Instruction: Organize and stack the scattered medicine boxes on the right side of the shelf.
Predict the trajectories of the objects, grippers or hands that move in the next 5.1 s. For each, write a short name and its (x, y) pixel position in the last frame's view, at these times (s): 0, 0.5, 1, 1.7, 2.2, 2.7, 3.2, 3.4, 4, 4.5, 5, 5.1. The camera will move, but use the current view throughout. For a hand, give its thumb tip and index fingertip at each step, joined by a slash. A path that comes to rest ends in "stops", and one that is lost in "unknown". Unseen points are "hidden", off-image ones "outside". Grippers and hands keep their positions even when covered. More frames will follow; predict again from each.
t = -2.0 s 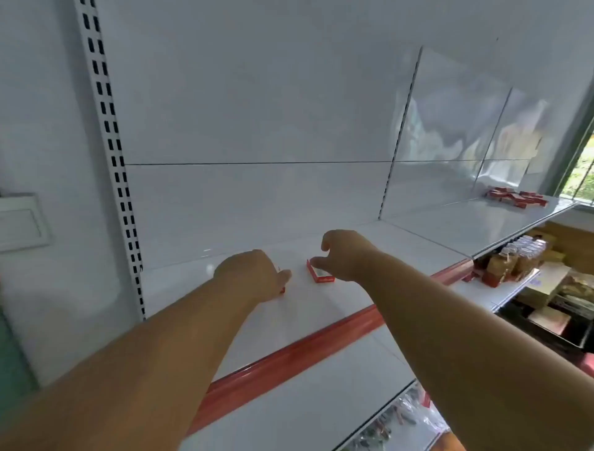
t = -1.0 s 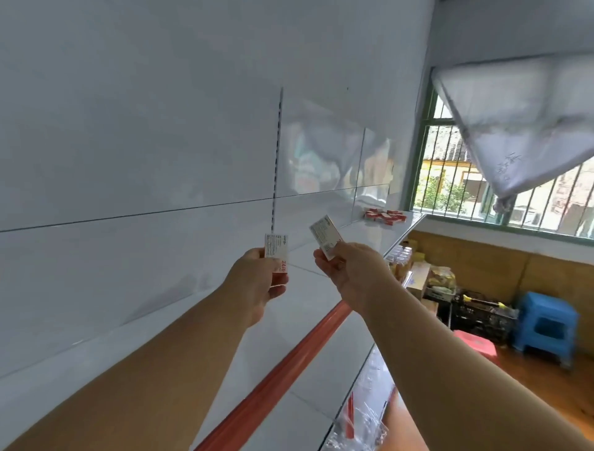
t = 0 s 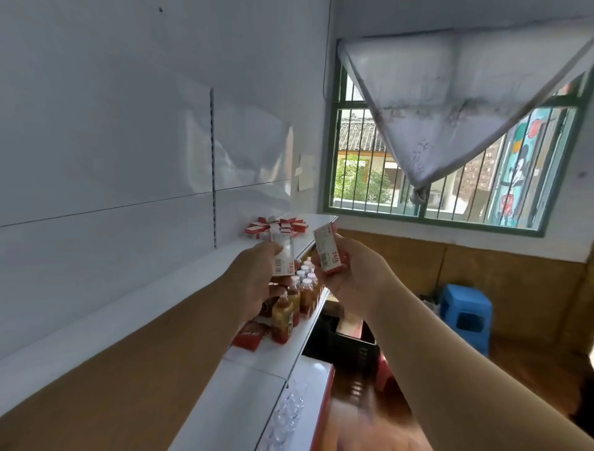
red and white medicine box: (282, 255) (351, 232) (339, 212) (287, 206) (268, 216) stops
red and white medicine box: (328, 247) (380, 229) (358, 207) (294, 203) (278, 214) stops
red and white medicine box: hidden hidden hidden hidden (284, 222) (284, 220) (295, 200) (298, 196) (294, 214) stops
red and white medicine box: hidden hidden hidden (300, 217) (300, 217) (297, 218) (302, 198) (306, 195) (299, 209) stops
left hand: (277, 248)/(285, 251) (351, 225)/(356, 228) (337, 205)/(342, 208) (300, 202)/(293, 202) (283, 209)/(275, 212) (291, 217)/(283, 215) (298, 203)/(297, 194) (303, 195)/(297, 193) (293, 213)/(291, 215) (299, 207)/(298, 208) (304, 215)/(297, 214) (304, 216)/(295, 213)
right hand: (331, 242)/(321, 246) (385, 222)/(375, 225) (361, 202)/(356, 204) (300, 198)/(296, 200) (285, 209)/(289, 211) (300, 220)/(296, 220) (301, 200)/(300, 198) (306, 197)/(303, 196) (300, 206)/(298, 208) (300, 201)/(299, 203) (299, 213)/(290, 213) (298, 216)/(289, 218)

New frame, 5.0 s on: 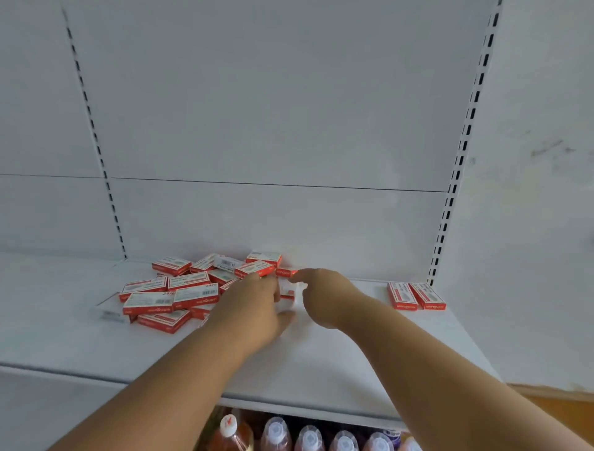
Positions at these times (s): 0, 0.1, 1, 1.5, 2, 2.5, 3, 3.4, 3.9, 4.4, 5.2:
white medicine box with red ends: (260, 300) (257, 296) (229, 258) (59, 252) (84, 262) (94, 263) stops
white medicine box with red ends: (286, 290) (286, 288) (288, 263) (101, 248) (113, 266) stops
red and white medicine box: hidden hidden hidden hidden hidden (160, 290) (158, 286) (157, 283) (128, 259) (173, 250) (400, 319)
red and white medicine box: hidden hidden hidden hidden (181, 280) (181, 280) (181, 280) (181, 280) (166, 263) (202, 241) (442, 323)
left hand: (295, 304)/(281, 289) (293, 309)/(279, 284) (216, 258)/(228, 251) (39, 254)/(41, 239) (72, 256)/(65, 254) (82, 250)/(79, 250) (103, 269)/(108, 264) (134, 286)/(138, 284) (119, 264)/(115, 256) (161, 255)/(162, 237) (389, 311)/(387, 306)
right hand: (312, 291)/(290, 278) (304, 300)/(279, 287) (264, 280)/(268, 266) (86, 247)/(98, 236) (111, 261)/(112, 263) (118, 254)/(127, 257) (133, 259)/(142, 257) (166, 278)/(178, 265) (161, 271)/(179, 255) (198, 250)/(205, 240) (456, 320)/(462, 323)

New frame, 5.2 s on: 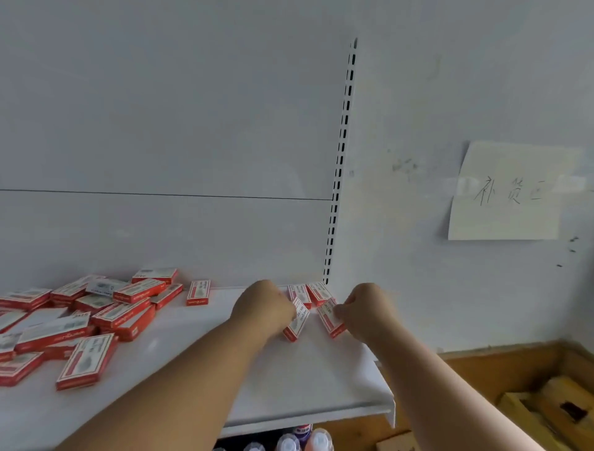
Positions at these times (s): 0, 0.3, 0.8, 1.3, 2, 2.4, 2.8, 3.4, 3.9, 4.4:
red and white medicine box: hidden hidden hidden (75, 293) (19, 279) outside (31, 287) (242, 305) (298, 284) (298, 287)
red and white medicine box: (54, 331) (54, 331) (54, 331) (50, 330) (44, 329) (45, 270) (86, 289) (286, 305) (319, 283) (319, 284)
left hand: (285, 313)/(284, 309) (302, 312)/(293, 318) (215, 299)/(209, 298) (65, 298)/(73, 288) (4, 272)/(9, 258) outside (18, 274)/(29, 261) (228, 299)/(235, 280) (292, 279)/(293, 279) (274, 276)/(270, 273)
right hand: (341, 312)/(345, 314) (344, 307)/(343, 307) (233, 278)/(240, 277) (108, 285)/(124, 287) (51, 340)/(55, 303) (14, 291)/(50, 269) (107, 252)/(76, 284) (295, 301)/(289, 300) (323, 274)/(327, 281) (302, 256)/(304, 257)

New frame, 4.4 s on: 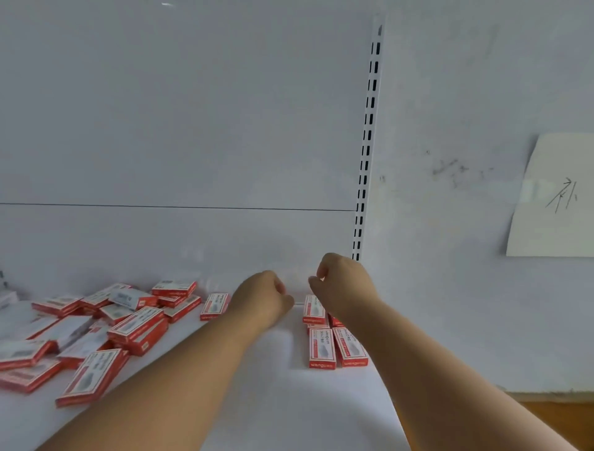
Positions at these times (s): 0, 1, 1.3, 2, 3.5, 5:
red and white medicine box: (135, 325) (134, 318) (83, 297) (107, 324) (299, 350) hidden
red and white medicine box: (93, 376) (93, 376) (93, 376) (170, 318) (326, 352) hidden
red and white medicine box: (3, 356) (3, 356) (3, 356) (3, 356) (3, 356) (183, 290)
left hand: (287, 294)/(283, 291) (105, 314)/(124, 311) (87, 288)/(93, 272) (115, 309)/(109, 293) (121, 348)/(121, 331) (184, 282)/(201, 288)
right hand: (317, 274)/(321, 274) (140, 324)/(166, 305) (84, 302)/(109, 294) (174, 321)/(172, 319) (158, 319)/(160, 323) (239, 306)/(244, 288)

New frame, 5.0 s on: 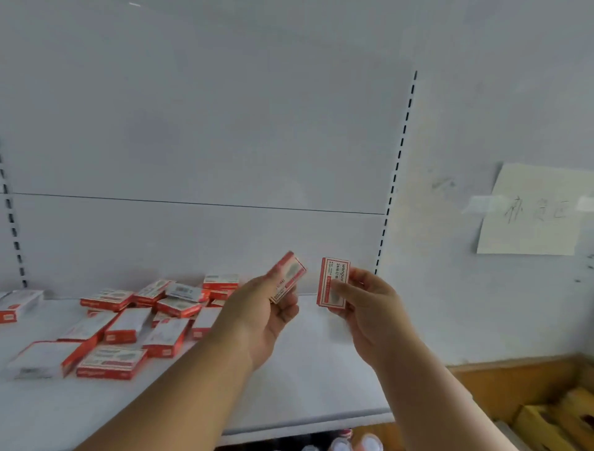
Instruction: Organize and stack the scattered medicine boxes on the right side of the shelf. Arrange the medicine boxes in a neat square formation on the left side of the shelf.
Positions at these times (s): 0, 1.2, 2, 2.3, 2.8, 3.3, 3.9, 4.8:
red and white medicine box: (221, 281) (221, 281) (221, 281) (221, 281) (229, 260) (264, 262) (351, 280) hidden
red and white medicine box: hidden hidden hidden hidden (258, 293) (292, 266) (410, 283) hidden
red and white medicine box: (287, 276) (370, 318) (370, 318) (370, 318) (370, 318) (370, 318) (370, 318) hidden
red and white medicine box: (333, 283) (392, 317) (392, 317) (392, 317) (392, 317) (392, 317) (392, 317) hidden
left hand: (283, 269)/(293, 276) (327, 277)/(318, 280) (196, 280)/(200, 275) (203, 277)/(202, 275) (225, 265)/(219, 256) (249, 264)/(252, 245) (360, 278)/(364, 281) (347, 302)/(339, 309)
right hand: (331, 288)/(331, 274) (347, 268)/(350, 269) (241, 282)/(242, 272) (234, 278)/(233, 279) (252, 298)/(271, 292) (281, 276)/(280, 274) (412, 291)/(400, 286) (368, 286)/(365, 284)

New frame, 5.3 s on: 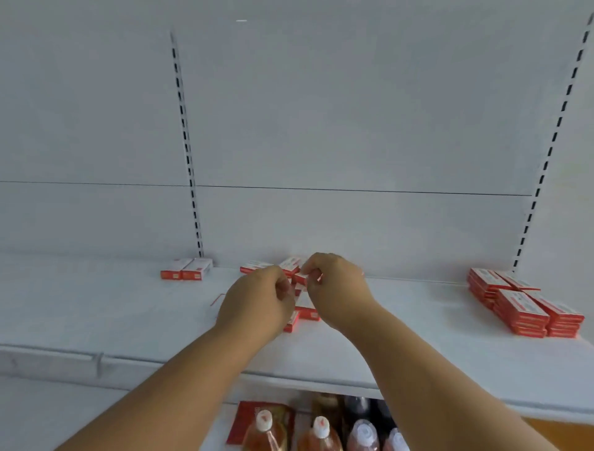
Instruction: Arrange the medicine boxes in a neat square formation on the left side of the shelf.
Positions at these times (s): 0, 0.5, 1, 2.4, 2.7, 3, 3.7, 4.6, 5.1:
white medicine box with red ends: (228, 308) (234, 310) (199, 271) hidden hidden (137, 267) (137, 267) hidden hidden
white medicine box with red ends: (248, 287) (248, 287) (236, 289) hidden hidden hidden (171, 273) hidden hidden
red and white medicine box: (257, 268) (257, 268) (257, 268) (257, 268) (257, 268) (262, 265) (273, 235) (531, 285) (494, 270)
red and white medicine box: (288, 264) (288, 264) (288, 264) (288, 264) (288, 264) (286, 265) (307, 238) (570, 280) (519, 269)
left hand: (286, 288)/(289, 287) (230, 317)/(236, 287) (185, 259)/(197, 269) (185, 265)/(184, 263) (236, 255)/(243, 250) (254, 267)/(258, 264) (272, 238)/(273, 230) (523, 289)/(521, 286) (492, 268)/(487, 268)
right hand: (315, 275)/(301, 270) (258, 288)/(248, 276) (225, 298)/(245, 270) (215, 274)/(217, 268) (269, 263)/(270, 254) (276, 273)/(289, 265) (282, 248)/(313, 217) (583, 283)/outside (526, 261)/(540, 268)

